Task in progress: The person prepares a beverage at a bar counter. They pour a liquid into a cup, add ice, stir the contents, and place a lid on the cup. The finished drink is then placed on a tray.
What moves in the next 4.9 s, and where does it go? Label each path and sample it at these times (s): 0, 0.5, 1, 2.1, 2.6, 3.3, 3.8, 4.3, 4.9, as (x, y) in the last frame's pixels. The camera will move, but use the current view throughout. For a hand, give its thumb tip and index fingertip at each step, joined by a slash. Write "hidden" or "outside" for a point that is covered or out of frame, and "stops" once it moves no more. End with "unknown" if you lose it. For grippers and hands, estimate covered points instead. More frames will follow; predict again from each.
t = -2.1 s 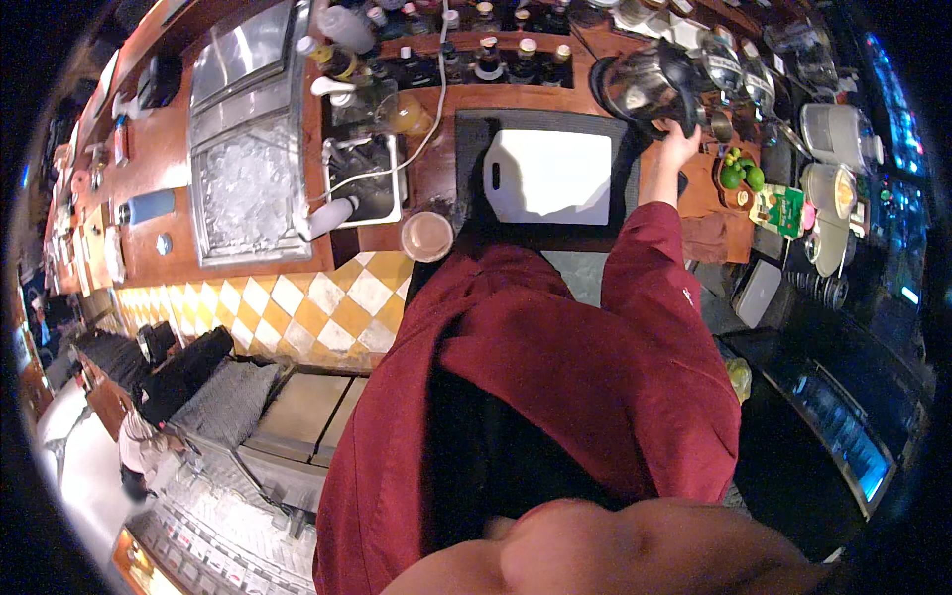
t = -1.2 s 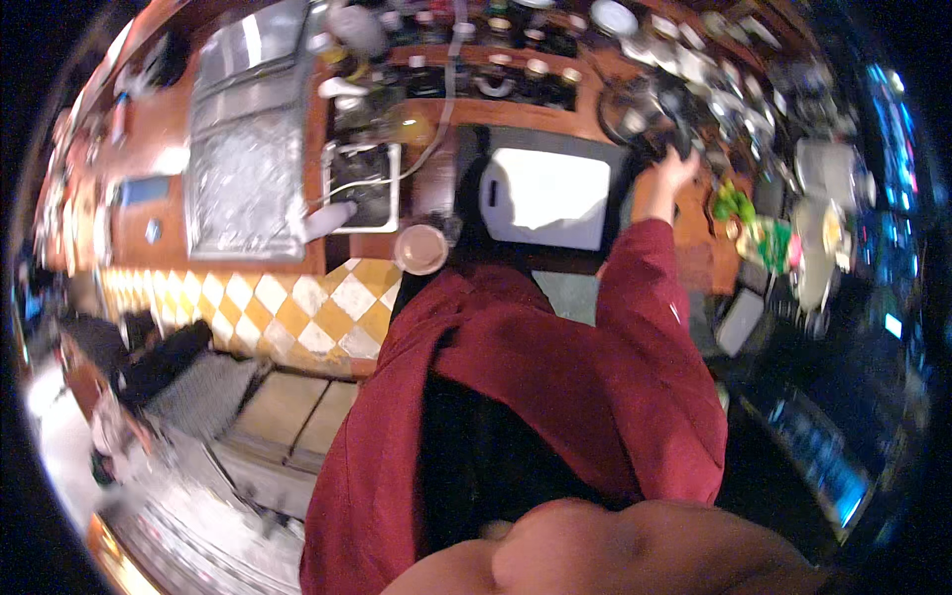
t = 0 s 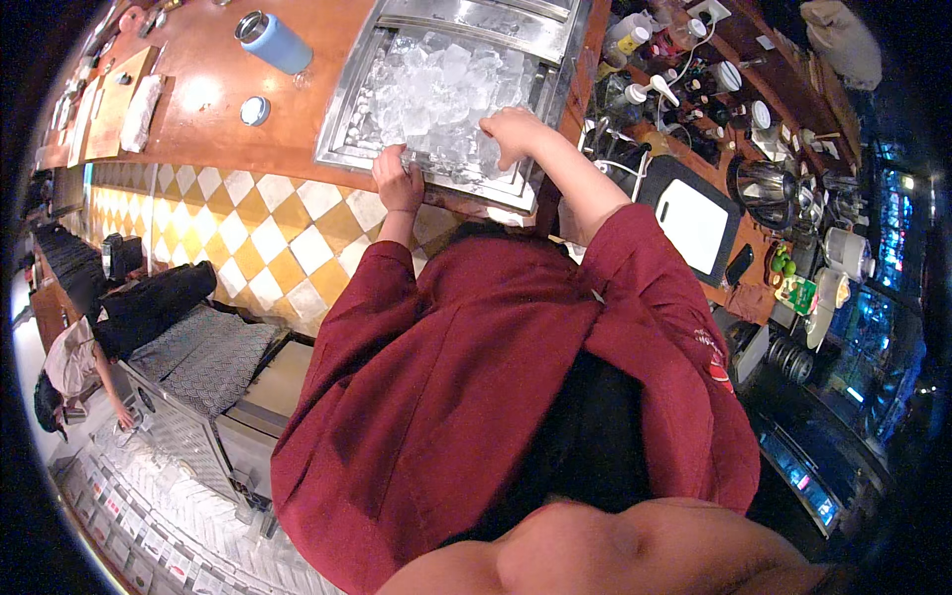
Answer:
clear plastic measuring cup: (492, 150) (496, 141) (636, 140) (603, 173) stops
white electric hand mixer: (588, 184) (588, 184) (588, 184) (588, 184) (587, 173) (644, 189) (667, 203) (665, 206) (650, 187)
right hand: (506, 165)/(492, 135) (517, 157)/(513, 130) (654, 164)/(657, 133) (662, 199)/(667, 195) (574, 191)/(603, 171) (630, 187)/(644, 179) (660, 198)/(671, 194) (652, 200)/(667, 199) (636, 194)/(648, 183)

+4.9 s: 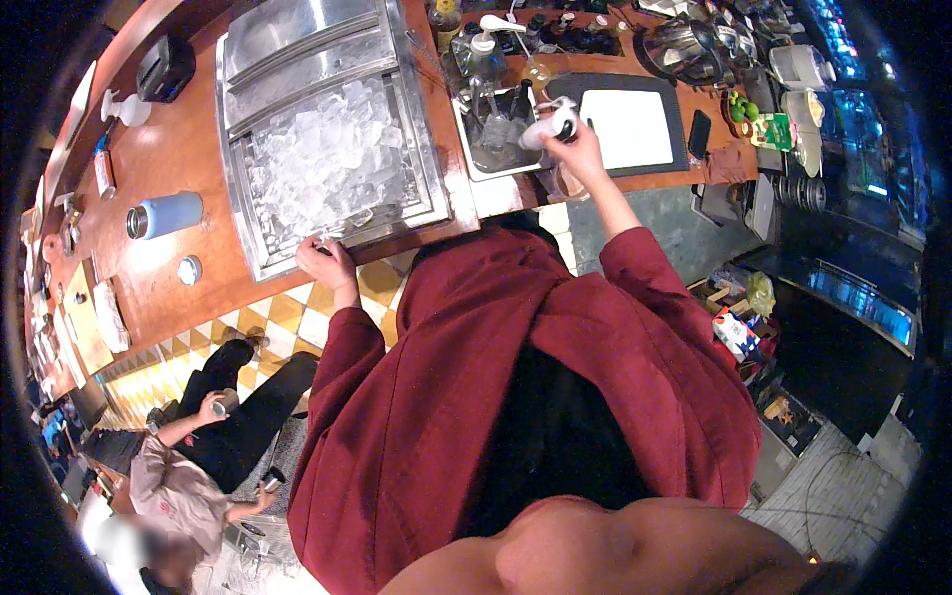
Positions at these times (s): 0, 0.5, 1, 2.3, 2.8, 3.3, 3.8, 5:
white electric hand mixer: (552, 123) (556, 122) (552, 144) (546, 122) (527, 98) stops
left hand: (326, 243)/(315, 238) (326, 242)/(313, 239) (326, 243)/(313, 238) (326, 243)/(313, 237) (326, 241)/(314, 235) (322, 240)/(305, 236) (452, 308)/(446, 296) (464, 322)/(456, 312)
right hand: (540, 139)/(548, 120) (546, 137)/(554, 114) (544, 161)/(550, 135) (538, 131)/(552, 110) (582, 167)/(599, 155) (578, 276)/(584, 265) (592, 326)/(596, 324) (597, 324)/(600, 322)

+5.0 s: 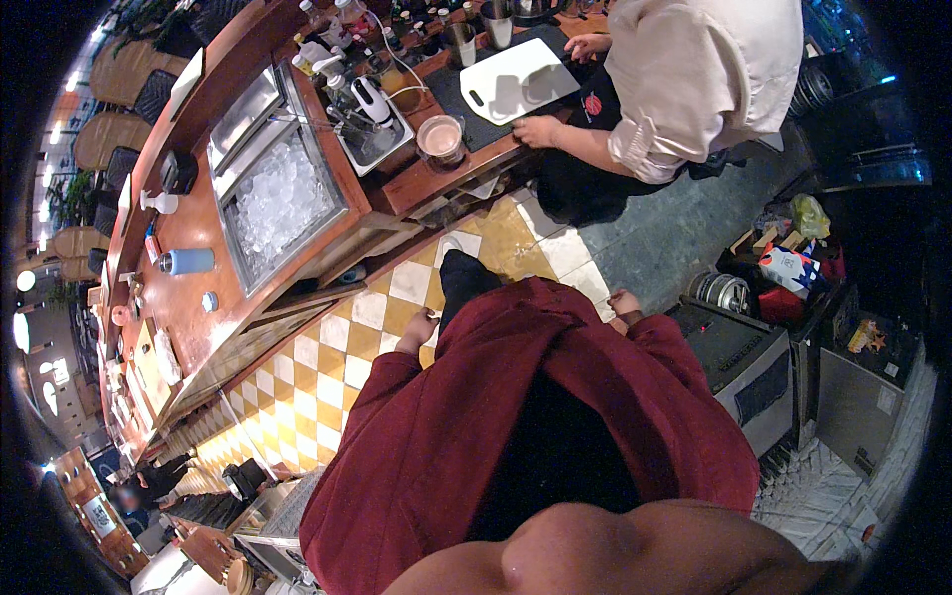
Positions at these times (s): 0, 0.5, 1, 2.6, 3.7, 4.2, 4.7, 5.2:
left hand: (439, 318)/(433, 311) (439, 319)/(432, 312) (443, 314)/(435, 307) (445, 316)/(437, 312) (440, 316)/(435, 316) (457, 277)/(456, 277) (412, 265)/(411, 260) (438, 216)/(437, 205)
right hand: (605, 301)/(611, 299) (603, 294)/(609, 291) (607, 299)/(612, 296) (611, 302)/(611, 301) (609, 315)/(611, 313) (627, 333)/(632, 333) (588, 290)/(593, 289) (579, 338)/(585, 342)

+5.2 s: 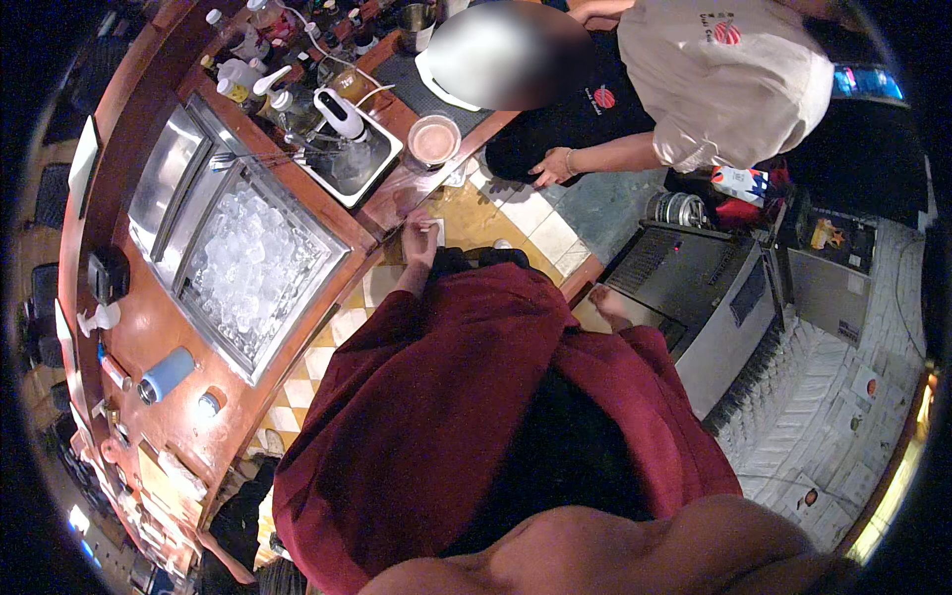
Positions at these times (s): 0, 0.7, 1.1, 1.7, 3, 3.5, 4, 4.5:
left hand: (428, 223)/(420, 211) (454, 135)/(409, 134) (442, 174)/(413, 165) (374, 310)/(367, 306) (384, 290)/(378, 287) (403, 285)/(395, 283) (382, 286)/(379, 286) (365, 296)/(362, 296)
right hand: (590, 293)/(594, 294) (600, 332)/(602, 333) (588, 322)/(591, 318) (522, 249)/(524, 247) (527, 255)/(527, 254) (518, 270)/(523, 265) (530, 246)/(541, 247) (505, 270)/(514, 266)

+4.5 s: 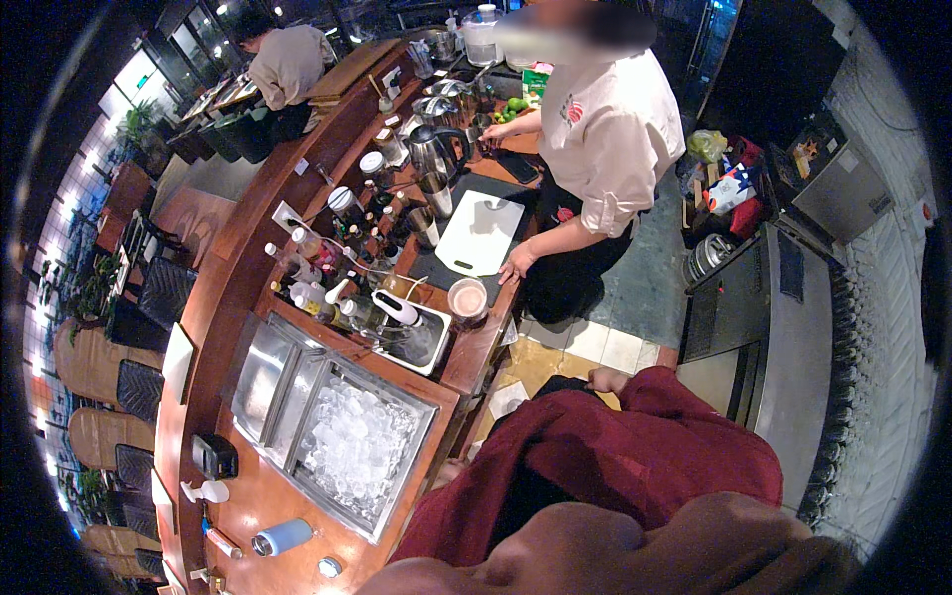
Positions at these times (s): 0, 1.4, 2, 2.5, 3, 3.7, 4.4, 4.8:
left hand: (469, 456)/(466, 458) (534, 527)/(525, 521) (538, 500)/(531, 492) (476, 547)/(465, 541) (551, 504)/(537, 497) (578, 490)/(566, 480) (622, 467)/(610, 456) (592, 498)/(578, 494)
right hand: (583, 390)/(591, 385) (670, 476)/(670, 477) (675, 470)/(670, 471) (653, 491)/(652, 487) (734, 416)/(735, 410) (755, 399)/(754, 395) stops

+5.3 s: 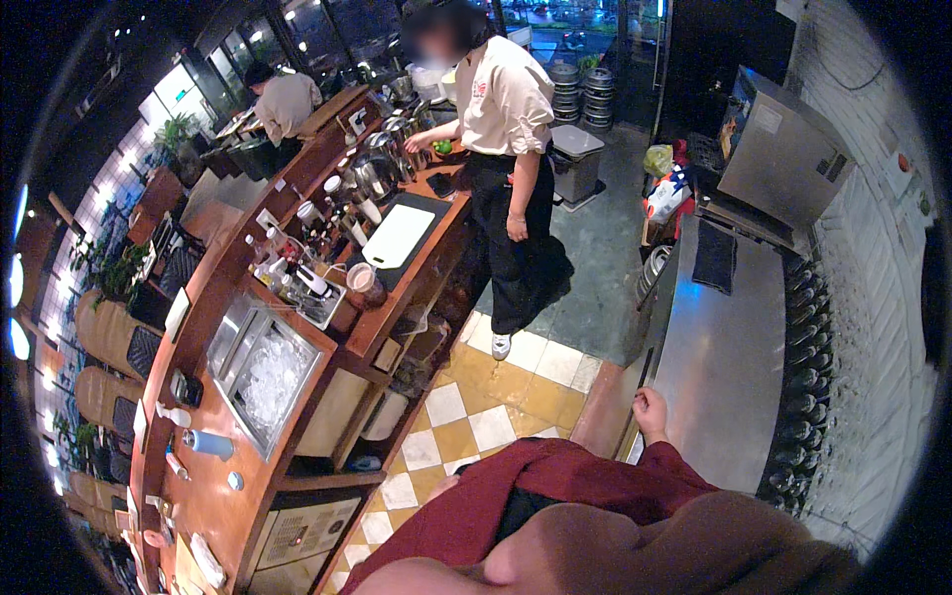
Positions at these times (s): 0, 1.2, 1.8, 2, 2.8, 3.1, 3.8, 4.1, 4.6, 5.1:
clear cup of pinkish-brown drink: (363, 283) (363, 283) (363, 283) (363, 283) (363, 283) (363, 283) (374, 290) (345, 310) (271, 394) (252, 418)
left hand: (462, 477)/(455, 478) (461, 480)/(456, 487) (466, 475)/(460, 481) (469, 472)/(462, 477) (427, 376)/(398, 369) (396, 309)/(369, 323) (394, 299)/(375, 300) (374, 317)/(343, 325) (303, 394)/(273, 410) (280, 417)/(256, 435)
right hand: (639, 400)/(640, 395) (639, 404)/(641, 398) (637, 400)/(638, 394) (640, 398)/(640, 393) (606, 379)/(606, 376) (556, 372)/(557, 367) (536, 283)/(538, 281) (379, 261)/(381, 260) (303, 311)/(301, 308) (312, 314)/(315, 303)

